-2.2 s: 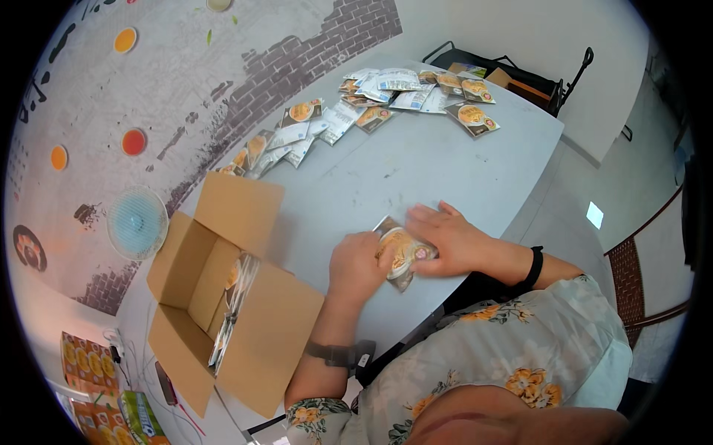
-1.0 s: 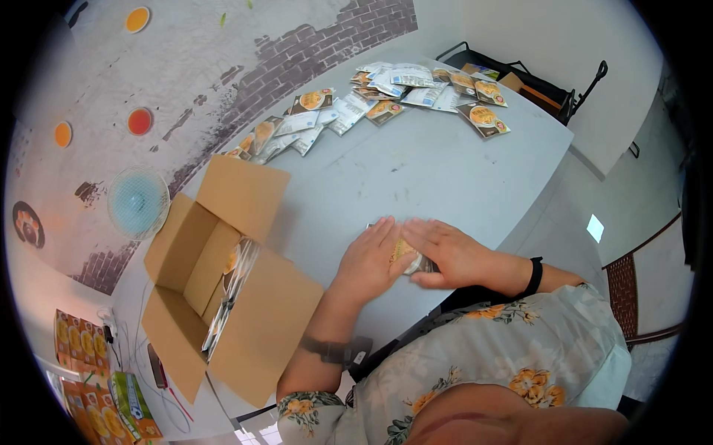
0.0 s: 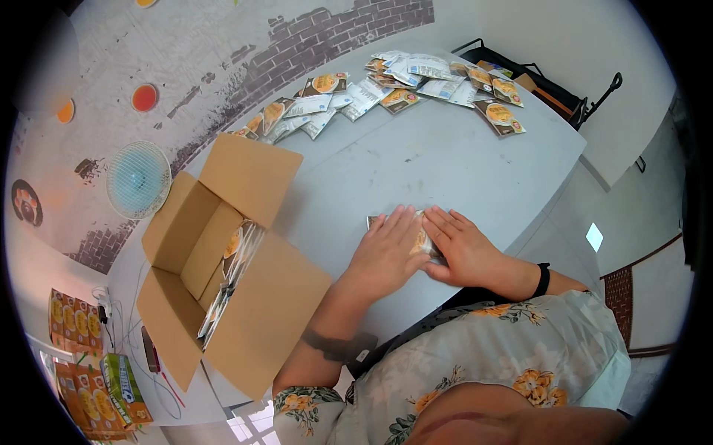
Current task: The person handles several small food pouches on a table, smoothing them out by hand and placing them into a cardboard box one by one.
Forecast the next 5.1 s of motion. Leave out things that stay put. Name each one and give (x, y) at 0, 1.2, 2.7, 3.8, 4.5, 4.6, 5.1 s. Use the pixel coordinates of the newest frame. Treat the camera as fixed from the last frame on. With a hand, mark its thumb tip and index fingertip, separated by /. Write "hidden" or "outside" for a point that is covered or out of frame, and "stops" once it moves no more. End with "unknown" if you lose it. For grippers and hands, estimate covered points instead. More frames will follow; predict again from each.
left hand: (425, 257)/(416, 218) (396, 236)/(399, 212) (402, 262)/(403, 241) (390, 291)/(388, 268) (418, 254)/(409, 221) stops
right hand: (427, 265)/(425, 220) (425, 286)/(414, 243) (432, 273)/(428, 252) (437, 275)/(441, 271) (439, 276)/(439, 266) (437, 270)/(431, 246) (482, 323)/(459, 333)

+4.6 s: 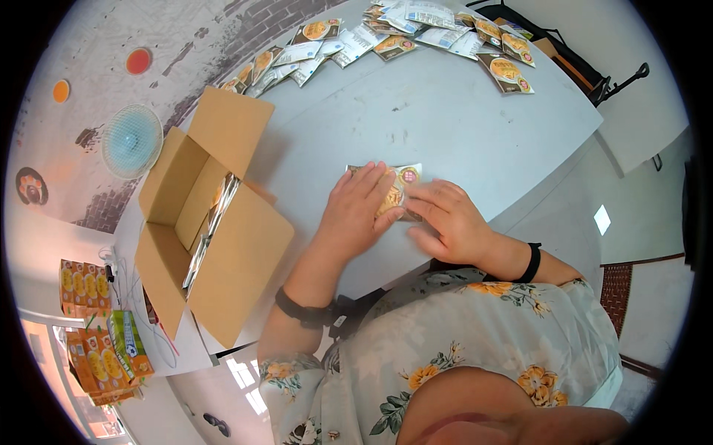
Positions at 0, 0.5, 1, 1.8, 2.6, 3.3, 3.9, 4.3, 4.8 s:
left hand: (398, 211)/(391, 174) (396, 215)/(389, 175) (396, 213)/(390, 172) (403, 216)/(394, 174) (409, 218)/(389, 175) (380, 200)/(370, 191) (393, 199)/(384, 164) stops
right hand: (415, 230)/(409, 204) (444, 301)/(408, 311) (516, 359)/(506, 408) (485, 281)/(459, 265) (409, 224)/(396, 175) (426, 187)/(419, 149) (401, 214)/(395, 164) stops

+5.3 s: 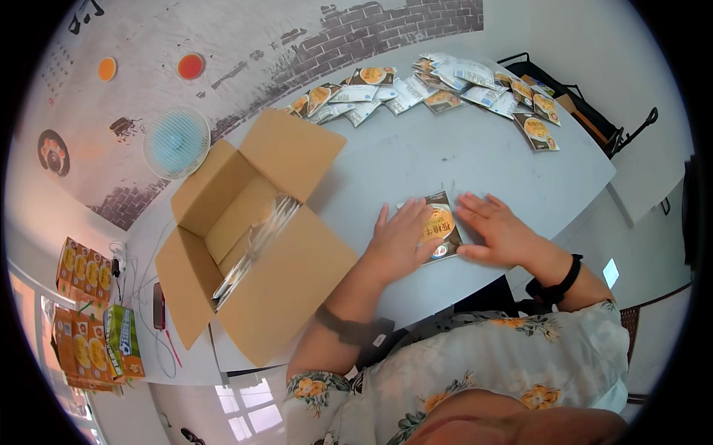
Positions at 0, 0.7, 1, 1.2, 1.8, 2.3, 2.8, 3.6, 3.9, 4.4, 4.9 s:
left hand: (437, 244)/(427, 208) (418, 228)/(416, 209) (415, 244)/(424, 232) (427, 267)/(439, 255) (425, 299)/(429, 272) (439, 309)/(430, 274) (437, 309)/(426, 276) (426, 258)/(415, 220) (425, 258)/(414, 220) (416, 235)/(404, 212) (430, 238)/(418, 205)
right hand: (463, 254)/(459, 210) (462, 291)/(457, 260) (461, 286)/(456, 261) (460, 285)/(455, 260) (457, 288)/(453, 259) (454, 297)/(450, 265) (457, 296)/(456, 263) (441, 270)/(440, 226) (436, 272)/(436, 229) (447, 263)/(440, 223) (447, 264)/(442, 218)

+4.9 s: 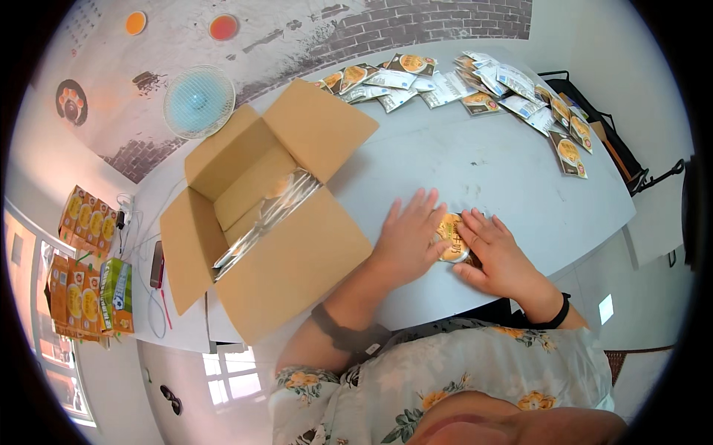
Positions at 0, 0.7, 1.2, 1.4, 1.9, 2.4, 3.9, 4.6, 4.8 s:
brown and white food pouch: (451, 238) (447, 237) (446, 240) (448, 243) (440, 256) (437, 260) (429, 236) (431, 228) (432, 228)
left hand: (446, 242)/(440, 206) (445, 246)/(440, 214) (434, 243)/(435, 228) (440, 245)/(440, 223) (436, 247)/(428, 224) (442, 264)/(437, 221) (442, 264)/(443, 219) (434, 259)/(431, 255) (436, 263)/(430, 260)
right hand: (458, 271)/(463, 224) (457, 262)/(464, 219) (455, 266)/(463, 222) (452, 274)/(460, 225) (457, 269)/(461, 224) (445, 291)/(448, 233) (446, 282)/(451, 227) (454, 267)/(454, 249) (453, 269)/(453, 252)

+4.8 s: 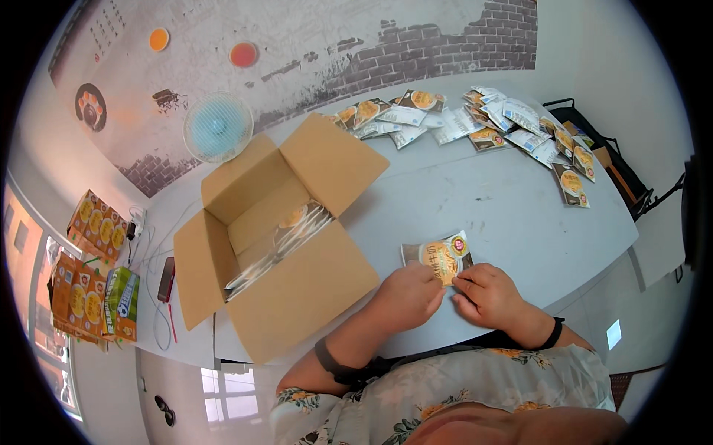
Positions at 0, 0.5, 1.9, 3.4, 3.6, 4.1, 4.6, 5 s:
brown and white food pouch: (437, 260) (435, 259) (446, 277) (439, 263) (439, 264) (439, 263) (437, 262) (432, 260)
left hand: (440, 294)/(434, 291) (445, 284)/(448, 262) (451, 296)/(449, 253) (439, 281)/(433, 241) (445, 295)/(445, 250) (436, 280)/(429, 242) (434, 279)/(424, 240) (430, 276)/(419, 236)
right hand: (456, 299)/(457, 283) (457, 295)/(458, 270) (448, 310)/(456, 258) (455, 292)/(458, 254) (446, 306)/(451, 259) (446, 300)/(460, 253) (445, 303)/(455, 255) (442, 309)/(444, 261)

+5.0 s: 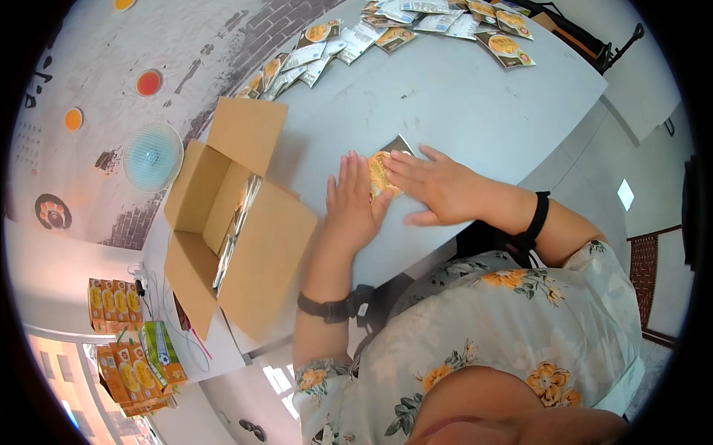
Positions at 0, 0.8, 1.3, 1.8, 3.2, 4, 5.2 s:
left hand: (387, 192)/(359, 158) (398, 244)/(378, 211) (405, 235)/(387, 208) (409, 229)/(399, 206) (382, 193)/(362, 163) (388, 196)/(361, 159) (387, 191)/(375, 161)
right hand: (410, 220)/(391, 172) (423, 237)/(417, 191) (422, 234)/(415, 193) (416, 236)/(408, 204) (394, 210)/(385, 155) (395, 201)/(385, 142) (398, 204)/(390, 155)

